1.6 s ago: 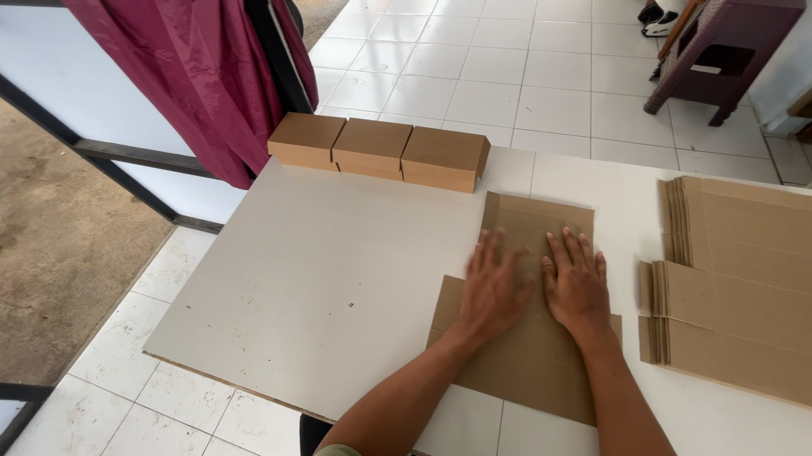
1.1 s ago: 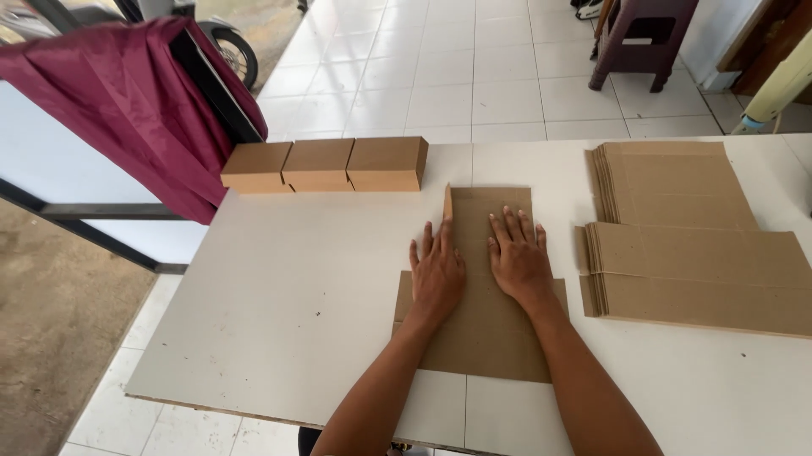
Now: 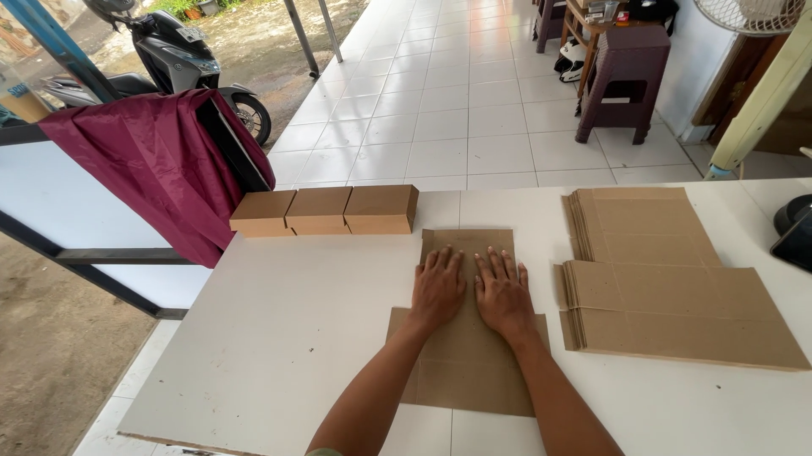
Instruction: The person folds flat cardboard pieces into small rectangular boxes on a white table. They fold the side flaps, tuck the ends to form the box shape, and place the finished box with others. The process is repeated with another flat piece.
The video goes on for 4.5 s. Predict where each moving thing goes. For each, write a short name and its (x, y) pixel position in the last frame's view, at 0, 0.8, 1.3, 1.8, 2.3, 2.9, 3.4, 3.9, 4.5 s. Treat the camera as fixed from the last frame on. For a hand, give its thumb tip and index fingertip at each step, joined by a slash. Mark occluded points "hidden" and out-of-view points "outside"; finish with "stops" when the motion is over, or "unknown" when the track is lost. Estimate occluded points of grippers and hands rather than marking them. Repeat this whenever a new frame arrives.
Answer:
flat brown cardboard box blank: (468, 319) (468, 346) (475, 337) (469, 335) stops
left hand: (460, 272)/(462, 254) (466, 281)/(462, 256) (467, 276)/(465, 253) (464, 277)/(464, 254) (440, 268)/(428, 244) (461, 274)/(474, 250) (458, 271)/(460, 245) (457, 275)/(459, 259) (433, 287)/(408, 271)
right hand: (478, 277)/(475, 258) (489, 282)/(490, 264) (502, 252)/(514, 230) (470, 261)/(477, 246) (456, 266)/(455, 256) (472, 269)/(473, 240) (470, 259)/(474, 253) (460, 270)/(463, 257) (487, 285)/(517, 275)

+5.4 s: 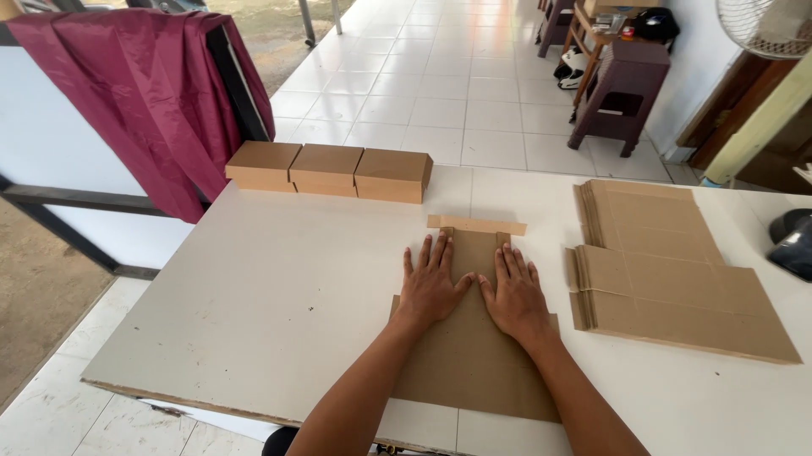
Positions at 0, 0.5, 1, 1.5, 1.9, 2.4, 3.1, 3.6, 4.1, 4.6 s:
left hand: (473, 273)/(452, 242) (470, 281)/(452, 253) (463, 319)/(444, 277) (477, 327)/(462, 291) (465, 340)/(467, 311) (415, 337)/(414, 317) (420, 343)/(396, 291) (465, 360)/(447, 318) (463, 363)/(453, 325) (471, 416)/(464, 365)
right hand: (479, 277)/(496, 254) (479, 305)/(498, 280) (495, 308)/(516, 280) (484, 319)/(494, 294) (487, 355)/(501, 317) (538, 349)/(554, 326) (518, 346)/(569, 318) (473, 372)/(494, 326) (490, 437)/(502, 387) (502, 427)/(501, 383)

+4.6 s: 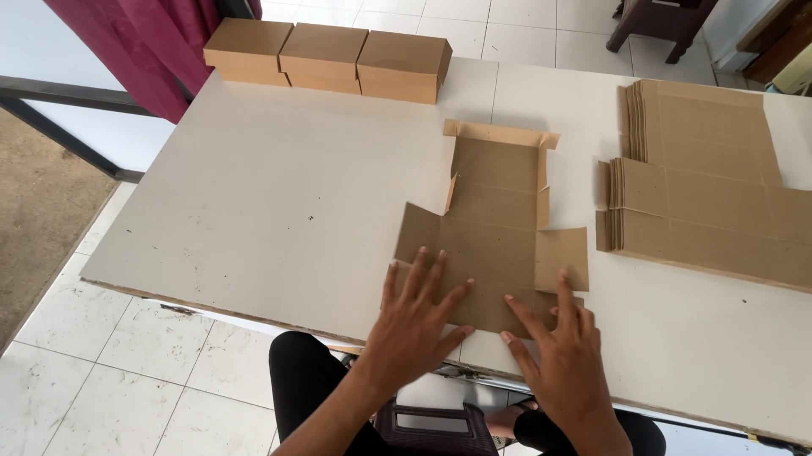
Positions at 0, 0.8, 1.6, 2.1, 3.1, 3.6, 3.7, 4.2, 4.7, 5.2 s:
flat brown cardboard box blank: (491, 228) (493, 223) (492, 227) (490, 237) (454, 241) (462, 236) stops
left hand: (476, 329)/(472, 279) (422, 263)/(431, 236) (423, 270)/(429, 236) (390, 305)/(421, 301) (466, 265)/(478, 223) (483, 293)/(488, 210) (482, 292)/(488, 211) (484, 261)/(485, 211) (482, 260)/(485, 212) (483, 257)/(482, 204)
right hand: (506, 339)/(510, 298) (517, 263)/(506, 242) (589, 339)/(590, 293) (593, 348)/(591, 316) (518, 319)/(517, 288) (519, 227)/(519, 206) (524, 212)/(525, 190) (562, 196)/(570, 190) (558, 249)/(562, 228) (579, 298)/(570, 290)

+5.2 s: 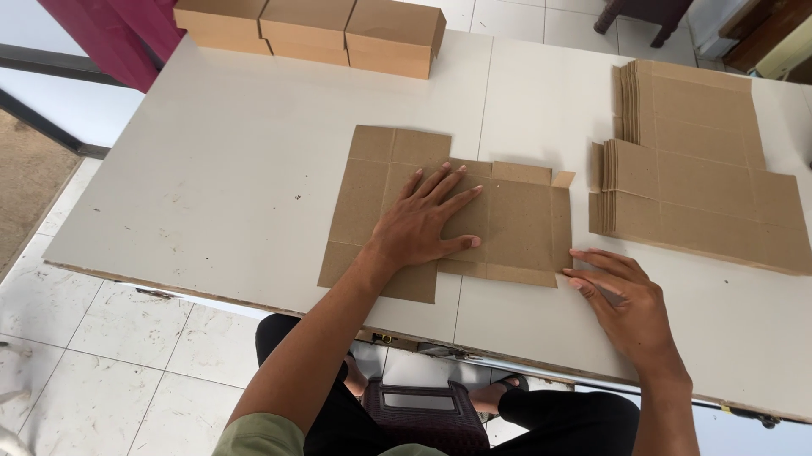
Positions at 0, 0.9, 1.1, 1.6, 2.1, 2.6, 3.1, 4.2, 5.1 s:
left hand: (478, 240)/(478, 187) (480, 266)/(481, 195) (480, 265)/(480, 196) (480, 265)/(483, 195) (480, 264)/(482, 195) (479, 260)/(482, 192) (478, 257)/(482, 193) stops
right hand: (574, 283)/(565, 275) (557, 269)/(568, 242) (556, 282)/(557, 237) (533, 214)/(545, 189) (522, 197)/(542, 163) (500, 279)/(525, 233) (478, 358)/(505, 308) (483, 216)/(491, 187) (505, 268)/(519, 253)

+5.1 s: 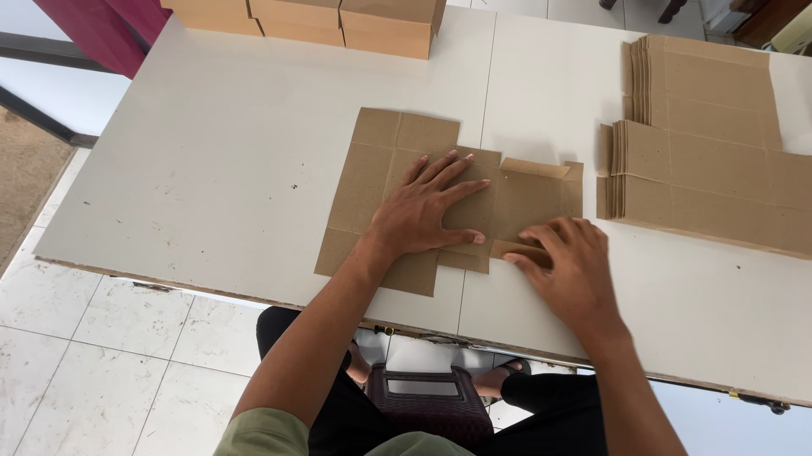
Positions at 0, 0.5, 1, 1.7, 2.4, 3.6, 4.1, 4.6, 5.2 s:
left hand: (481, 242)/(486, 185) (482, 240)/(485, 185) (469, 215)/(473, 196) (484, 252)/(488, 207) (457, 224)/(481, 199) (500, 178)/(497, 165) (489, 195)/(496, 170) (450, 190)/(447, 161) (455, 163)/(449, 130)
right hand: (511, 257)/(525, 241) (547, 254)/(569, 234) (555, 292)/(531, 283) (547, 282)/(534, 271) (547, 279)/(535, 270) (541, 204)/(541, 176) (541, 204)/(542, 177) (548, 206)/(551, 182) (546, 203)/(554, 177)

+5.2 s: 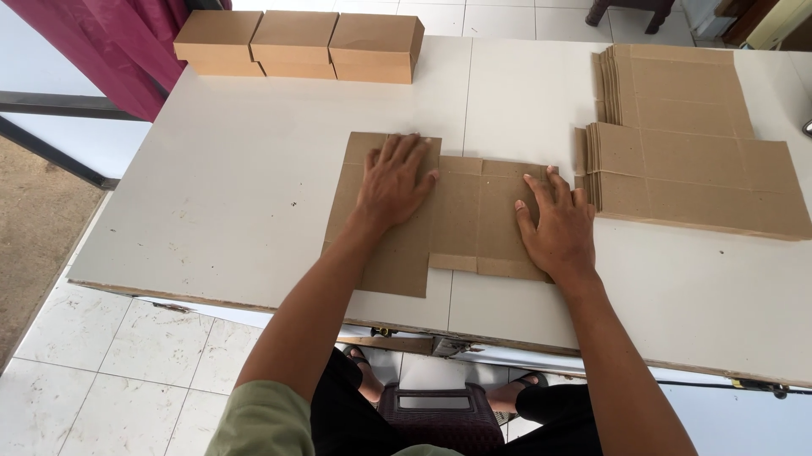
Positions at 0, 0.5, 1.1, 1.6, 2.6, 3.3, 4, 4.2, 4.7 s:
left hand: (435, 173)/(429, 144) (420, 156)/(425, 125) (424, 207)/(420, 167) (389, 205)/(390, 168) (379, 294)/(417, 272) (387, 287)/(424, 276) (437, 239)/(434, 182) (418, 236)/(403, 168) (355, 209)/(379, 195)

